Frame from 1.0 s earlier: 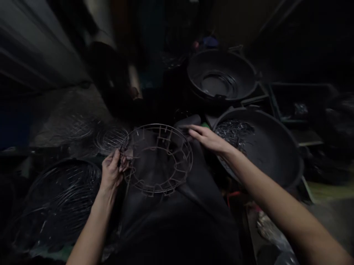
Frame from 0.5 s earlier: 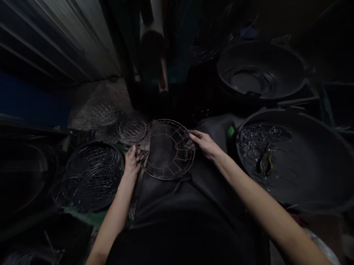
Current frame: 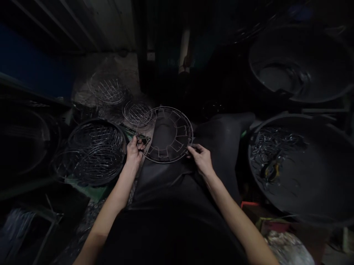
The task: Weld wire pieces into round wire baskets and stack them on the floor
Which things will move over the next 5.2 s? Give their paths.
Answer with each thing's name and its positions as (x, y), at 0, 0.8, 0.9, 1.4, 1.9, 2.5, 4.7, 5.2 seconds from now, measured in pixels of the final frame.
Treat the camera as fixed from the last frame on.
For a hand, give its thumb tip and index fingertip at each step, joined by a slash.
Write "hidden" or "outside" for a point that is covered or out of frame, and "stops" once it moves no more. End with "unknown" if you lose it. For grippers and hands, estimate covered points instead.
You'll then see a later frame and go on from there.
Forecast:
round wire basket frame: (164, 135) (169, 139) (169, 137) (171, 135) (174, 142) (185, 152) (211, 141) (206, 136)
left hand: (137, 134)/(138, 138) (141, 132)/(141, 139) (141, 132)/(142, 138) (142, 131)/(142, 139) (144, 130)/(143, 135) (155, 130)/(157, 134) (187, 151)/(199, 125) unknown
right hand: (187, 147)/(188, 147) (195, 141)/(193, 146) (194, 144)/(194, 146) (192, 148)/(192, 150) (210, 128)/(203, 124) (221, 142)/(213, 140) (296, 154)/(296, 153) (275, 142)/(279, 141)

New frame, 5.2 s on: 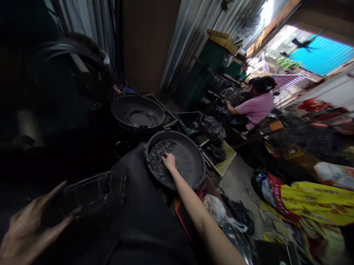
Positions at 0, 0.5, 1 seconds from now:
small bent wire piece: hidden (161, 157) (144, 190)
right hand: (162, 156)/(164, 154) (158, 155)/(159, 156) (139, 186)/(144, 185)

